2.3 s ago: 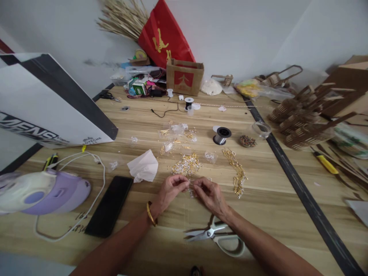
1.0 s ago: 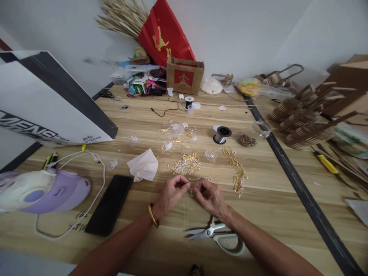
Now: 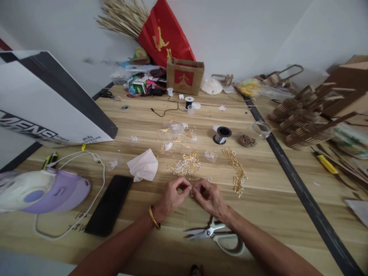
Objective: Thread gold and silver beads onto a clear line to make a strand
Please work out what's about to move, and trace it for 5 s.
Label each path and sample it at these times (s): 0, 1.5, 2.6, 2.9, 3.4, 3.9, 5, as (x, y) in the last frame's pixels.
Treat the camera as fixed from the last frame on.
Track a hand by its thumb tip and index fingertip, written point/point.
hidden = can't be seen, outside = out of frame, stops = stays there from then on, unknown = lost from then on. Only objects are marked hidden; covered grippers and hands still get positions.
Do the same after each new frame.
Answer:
left hand: (190, 188)/(191, 190) (189, 182)/(188, 187) (184, 184)/(181, 188) (181, 181)/(180, 186) stops
right hand: (194, 190)/(195, 193) (195, 186)/(193, 187) (206, 175)/(205, 172) (205, 175)/(204, 173) (198, 187)/(197, 188) (197, 193)/(198, 198) (195, 192)/(194, 195)

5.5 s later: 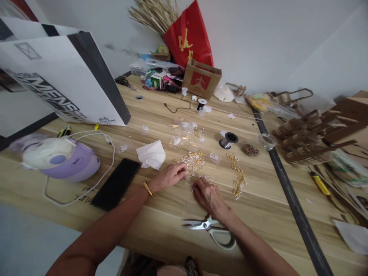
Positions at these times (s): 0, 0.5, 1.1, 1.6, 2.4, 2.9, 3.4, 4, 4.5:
left hand: (189, 172)/(186, 177) (189, 172)/(186, 178) (188, 173)/(186, 177) (188, 173)/(186, 178) (190, 175)/(187, 180) (192, 175)/(189, 180) (194, 181)/(190, 184) stops
right hand: (195, 187)/(194, 189) (201, 183)/(200, 186) (217, 176)/(208, 172) (205, 179)/(205, 183) (202, 188)/(201, 190) (200, 184)/(199, 188) (199, 182)/(196, 184) (197, 183)/(190, 174) (191, 184)/(192, 183)

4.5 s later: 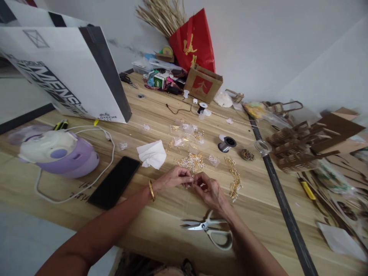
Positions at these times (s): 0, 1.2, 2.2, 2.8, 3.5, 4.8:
clear line with gold and silver beads: (190, 185) (191, 185) (192, 184) (193, 185) (194, 184) (202, 179)
left hand: (196, 180)/(191, 184) (197, 180)/(194, 183) (198, 182)/(193, 183) (199, 183)/(193, 183) (198, 183)/(191, 184) (203, 176)/(199, 176)
right hand: (193, 184)/(193, 183) (191, 181)/(192, 185) (196, 178)/(195, 181) (200, 175)/(198, 181) (203, 179)/(200, 181) (209, 171)/(207, 175)

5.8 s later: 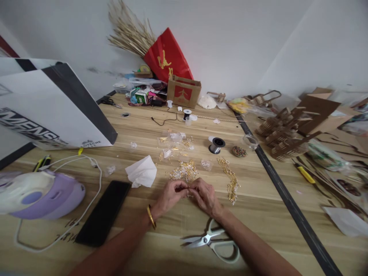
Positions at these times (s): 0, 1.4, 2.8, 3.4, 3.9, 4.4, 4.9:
left hand: (191, 191)/(189, 192) (190, 187)/(188, 191) (188, 189)/(186, 188) (187, 187)/(187, 189) (188, 187)/(188, 190) (187, 184)/(184, 185) (185, 182)/(181, 182)

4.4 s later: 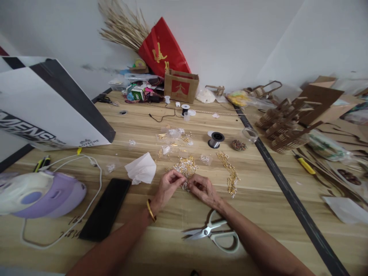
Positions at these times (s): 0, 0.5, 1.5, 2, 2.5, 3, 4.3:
left hand: (186, 179)/(183, 180) (184, 177)/(180, 178) (189, 186)/(186, 184) (185, 186)/(186, 187) stops
right hand: (190, 186)/(189, 189) (191, 188)/(190, 192) (189, 185)/(188, 189) (188, 189)/(186, 190) (187, 190)/(186, 190) (190, 186)/(182, 180) (187, 186)/(186, 187)

